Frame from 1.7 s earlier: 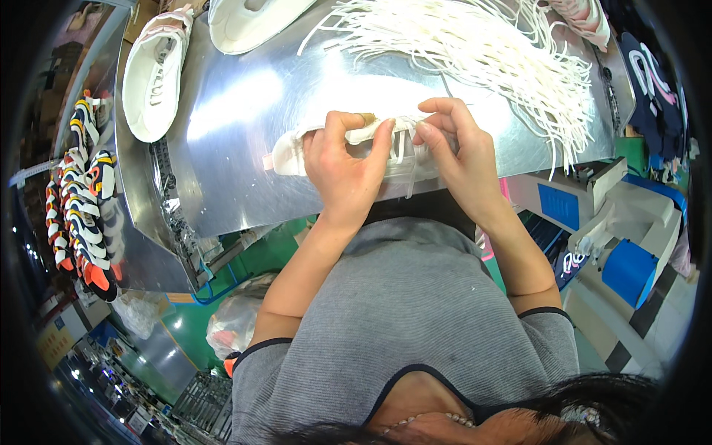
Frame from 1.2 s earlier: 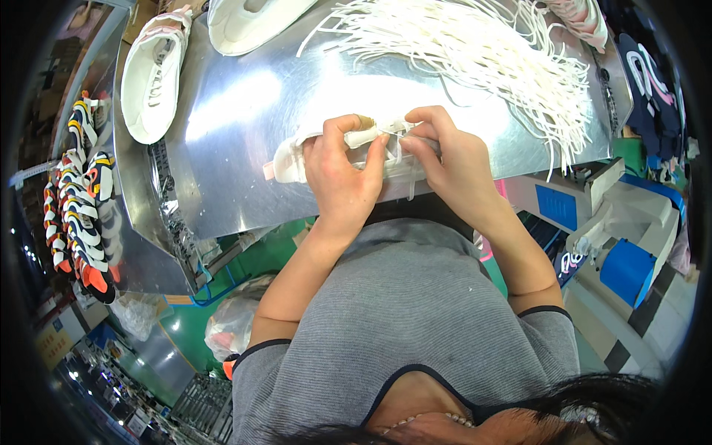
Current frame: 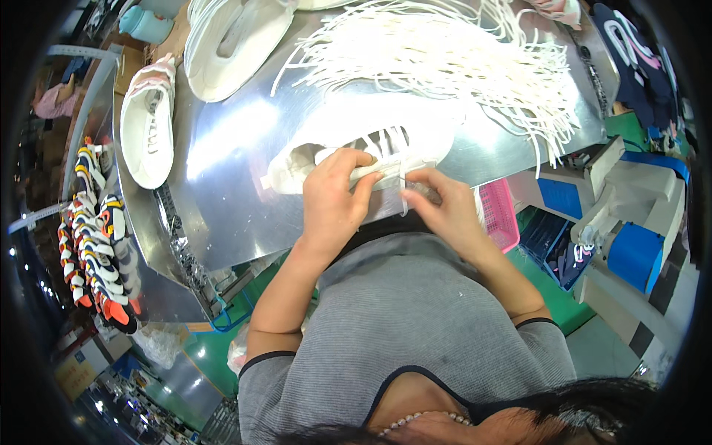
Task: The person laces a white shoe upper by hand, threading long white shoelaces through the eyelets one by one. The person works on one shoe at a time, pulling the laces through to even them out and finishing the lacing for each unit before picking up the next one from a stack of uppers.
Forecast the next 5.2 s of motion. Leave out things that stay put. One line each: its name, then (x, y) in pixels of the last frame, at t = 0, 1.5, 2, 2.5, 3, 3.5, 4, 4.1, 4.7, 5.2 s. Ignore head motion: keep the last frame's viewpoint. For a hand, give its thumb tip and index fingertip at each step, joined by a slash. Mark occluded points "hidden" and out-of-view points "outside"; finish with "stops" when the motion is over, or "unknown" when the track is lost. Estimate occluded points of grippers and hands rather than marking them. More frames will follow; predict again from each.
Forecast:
white shoe upper with pink heel tab: (363, 145) (341, 145) (340, 142) (342, 151) (347, 149) (343, 159) (346, 171) (348, 170) (340, 179) (337, 181)
white shoelace: (392, 150) (370, 144) (376, 149) (376, 158) (376, 159) (378, 183) (363, 188) (366, 188) stops
small metal lacing awl: (421, 188) (398, 155) (420, 183) (401, 179) (400, 179) (438, 191) (376, 166) (376, 165) (398, 157) (383, 158)
left hand: (374, 179)/(364, 165) (365, 178)/(354, 155) (365, 169)/(349, 161) (371, 179)/(357, 174) (367, 178)/(354, 175) (358, 195)/(356, 190) (357, 199)/(361, 194) (361, 198)/(363, 193) (358, 199)/(354, 170) (364, 175)/(336, 150)
right hand: (406, 188)/(408, 182) (378, 155)/(377, 144) (402, 181)/(406, 171) (391, 179)/(396, 174) (394, 180)/(401, 175) (428, 196)/(426, 178) (371, 178)/(366, 168) (367, 178)/(362, 168) (375, 169)/(369, 158) (365, 165)/(362, 150)

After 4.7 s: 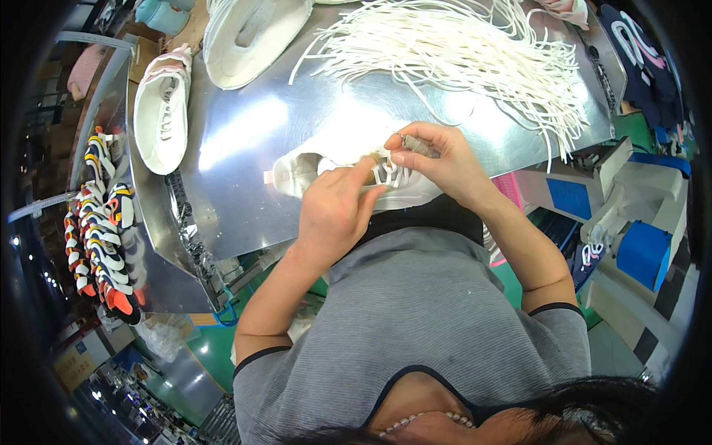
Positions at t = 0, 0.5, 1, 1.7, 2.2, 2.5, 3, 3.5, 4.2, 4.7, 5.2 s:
white shoe upper with pink heel tab: (358, 165) (354, 169) (362, 167) (359, 160) (365, 160) (374, 156) (373, 161) (371, 155) (368, 159) (372, 151) (373, 150)
white shoelace: (389, 169) (387, 171) (387, 178) (390, 166) (387, 169) (393, 169) (384, 179) (390, 165) (385, 170) (391, 154) (392, 152)
small metal lacing awl: (416, 145) (401, 147) (408, 144) (417, 140) (420, 168) (415, 222) (396, 260) (398, 190) (406, 186) (411, 183) (420, 170)
left hand: (375, 186)/(373, 155) (381, 164)/(354, 138) (374, 169)/(360, 143) (375, 166)/(353, 123) (372, 163)/(362, 128) (374, 145)/(367, 123) (361, 148)/(362, 126) (371, 187)/(364, 151) (365, 191)/(360, 176) (369, 183)/(366, 168) (372, 181)/(369, 168)
right hand: (393, 156)/(387, 145) (383, 153)/(380, 138) (391, 168)/(397, 160) (405, 142)/(404, 128) (398, 182)/(396, 174) (399, 210)/(398, 206) (389, 249)/(381, 243) (397, 183)/(392, 175) (405, 203)/(379, 186) (391, 188)/(393, 181) (394, 173)/(394, 173)

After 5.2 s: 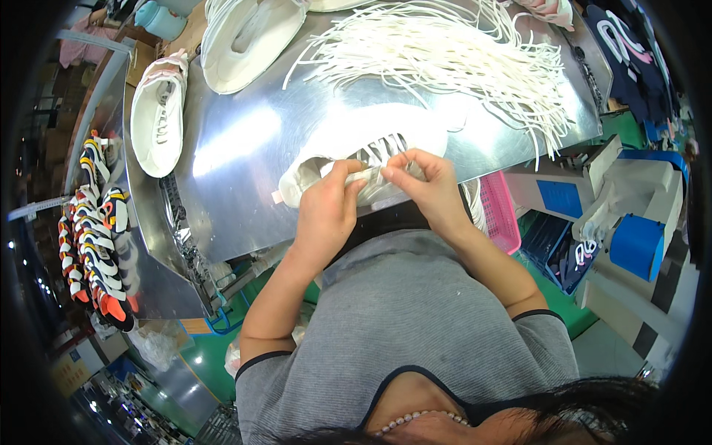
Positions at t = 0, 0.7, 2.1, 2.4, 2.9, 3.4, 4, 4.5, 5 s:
white shoe upper with pink heel tab: (363, 151) (360, 146) (364, 185) (356, 177) (332, 178) (336, 179) (173, 191) (163, 106) (161, 107)
white shoe upper with pink heel tab: hidden hidden hidden (251, 38) (251, 38) (251, 38) (251, 38) (251, 38) (222, 47)
white shoelace: (382, 154) (381, 154) (378, 194) (381, 184) (349, 182) (363, 171) (217, 128) (164, 116) (160, 114)
small metal lacing awl: (409, 170) (411, 186) (393, 171) (409, 163) (381, 186) (390, 178) (343, 94) (308, 81) (283, 109)
left hand: (363, 182)/(359, 169) (374, 185)/(362, 169) (340, 200)/(352, 191) (338, 187)/(349, 177) (331, 226)/(311, 206) (341, 207)/(332, 180) (195, 183)/(186, 171) (205, 98)/(192, 86) (190, 97)/(184, 100)
right hand: (384, 174)/(384, 174) (397, 188)/(404, 182) (382, 177)/(387, 170) (394, 170)/(398, 166) (364, 199)/(364, 187) (379, 187)/(380, 178) (348, 104)/(331, 88) (308, 82)/(310, 75) (271, 143)/(242, 129)

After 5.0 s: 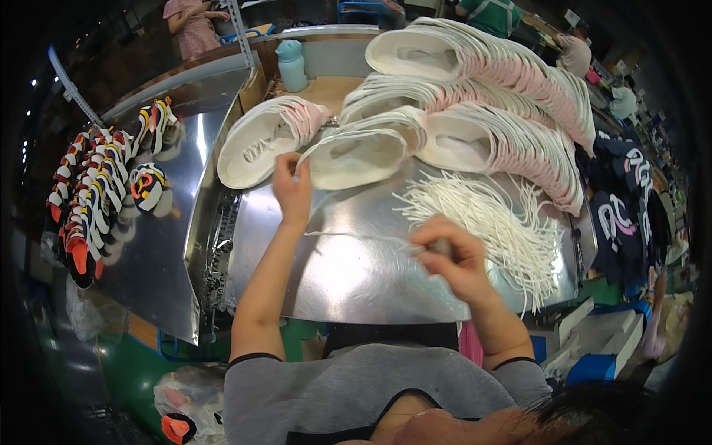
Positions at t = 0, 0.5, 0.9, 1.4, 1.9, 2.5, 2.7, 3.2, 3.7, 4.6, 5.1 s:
white shoe upper with pink heel tab: (358, 147) (384, 251) (371, 261) (376, 263) (377, 269) (383, 262) (385, 255) (403, 218) (391, 262) (393, 263) (399, 262)
white shoelace: (384, 239) (441, 307) (403, 284) (409, 292) (410, 291) (407, 286) (411, 282) (412, 256) (416, 293) (422, 273) (423, 279)
small metal lacing awl: (438, 246) (446, 285) (421, 255) (417, 271) (430, 281) (476, 255) (459, 248) (422, 285) (452, 287) (432, 253) (433, 290)
left hand: (307, 162)/(300, 161) (394, 267)/(393, 248) (392, 235)/(394, 264) (398, 262)/(403, 260) (398, 276)/(397, 266) (394, 264)/(397, 257) (391, 294)/(392, 275) (404, 245)/(414, 235) (393, 278)/(394, 270) (407, 276)/(402, 271) (412, 269)/(406, 267)
right hand: (416, 259)/(410, 243) (434, 285)/(429, 289) (407, 255)/(401, 258) (404, 269)/(404, 271) (418, 280)/(421, 274) (446, 269)/(456, 250) (437, 252)/(441, 237) (404, 288)/(404, 291) (434, 289)/(434, 282) (421, 254)/(425, 242) (428, 286)/(429, 288)

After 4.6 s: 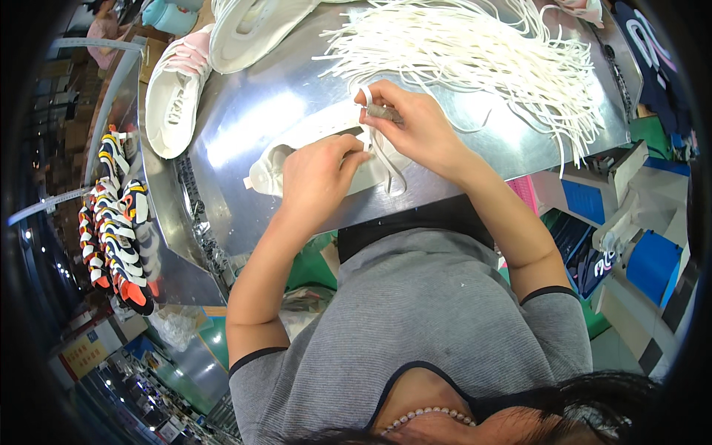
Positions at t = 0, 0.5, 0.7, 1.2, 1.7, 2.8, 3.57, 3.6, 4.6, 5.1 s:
white shoe upper with pink heel tab: (332, 149) (341, 143) (341, 142) (341, 143) (331, 150) (340, 153) (349, 161) (350, 163) (367, 146) (345, 145)
white shoelace: (378, 145) (385, 152) (385, 151) (388, 153) (359, 142) (406, 183) (388, 186) (388, 188) (277, 162) (390, 169)
small metal lacing awl: (382, 112) (407, 162) (405, 158) (410, 160) hidden (437, 111) (439, 131) (439, 132) (466, 116) (445, 154)
left hand: (363, 155)/(357, 150) (367, 143)/(361, 142) (367, 141)/(362, 142) (369, 143)/(363, 143) (353, 159)/(351, 143) (369, 163)/(371, 166) (378, 149)/(377, 146) (377, 148)/(376, 147) (166, 210)/(165, 209) (376, 157)/(373, 153)
right hand: (364, 121)/(365, 101) (395, 160)/(401, 160) (394, 156)/(400, 155) (398, 155)/(405, 157) (373, 149)/(385, 148) (405, 128)/(422, 96) (412, 135)/(424, 132) (411, 137)/(423, 133) (437, 115)/(452, 117) (411, 158)/(406, 140)

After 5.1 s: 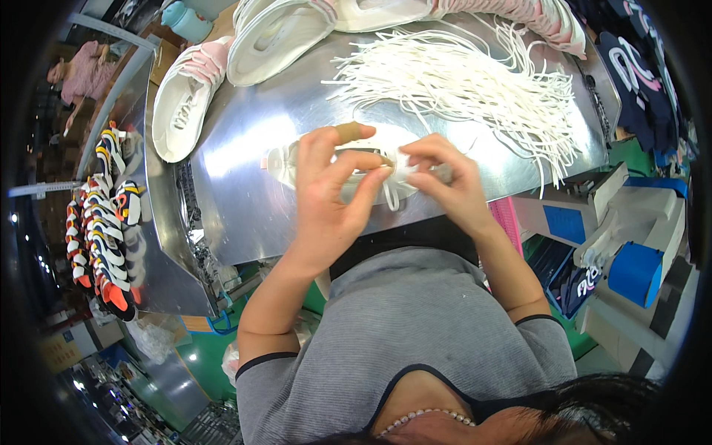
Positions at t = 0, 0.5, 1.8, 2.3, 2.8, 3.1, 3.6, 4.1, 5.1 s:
white shoe upper with pink heel tab: (354, 161) (354, 161) (363, 174) (359, 176) (357, 173) (371, 180) (366, 169) (364, 162) (361, 183)
white shoelace: (390, 184) (388, 177) (386, 198) (384, 194) (382, 191) (366, 167) (393, 187) (381, 172) (390, 200)
small metal lacing awl: (438, 172) (417, 146) hidden hidden (383, 145) (387, 133) (400, 131) (397, 190) (396, 175)
left hand: (380, 171)/(378, 167) (336, 175)/(337, 169) (362, 175)/(364, 171) (352, 177)/(359, 172) (367, 166)/(361, 152) (320, 199)/(326, 177) (363, 194)/(361, 189) (363, 186)/(352, 176) (375, 209)/(369, 201)
right hand: (408, 175)/(404, 160) (386, 152)/(382, 146) (390, 177)/(392, 171) (363, 180)/(368, 169) (381, 149)/(379, 141) (383, 140)/(387, 131) (400, 138)/(400, 124) (391, 191)/(394, 180) (378, 182)/(371, 166)

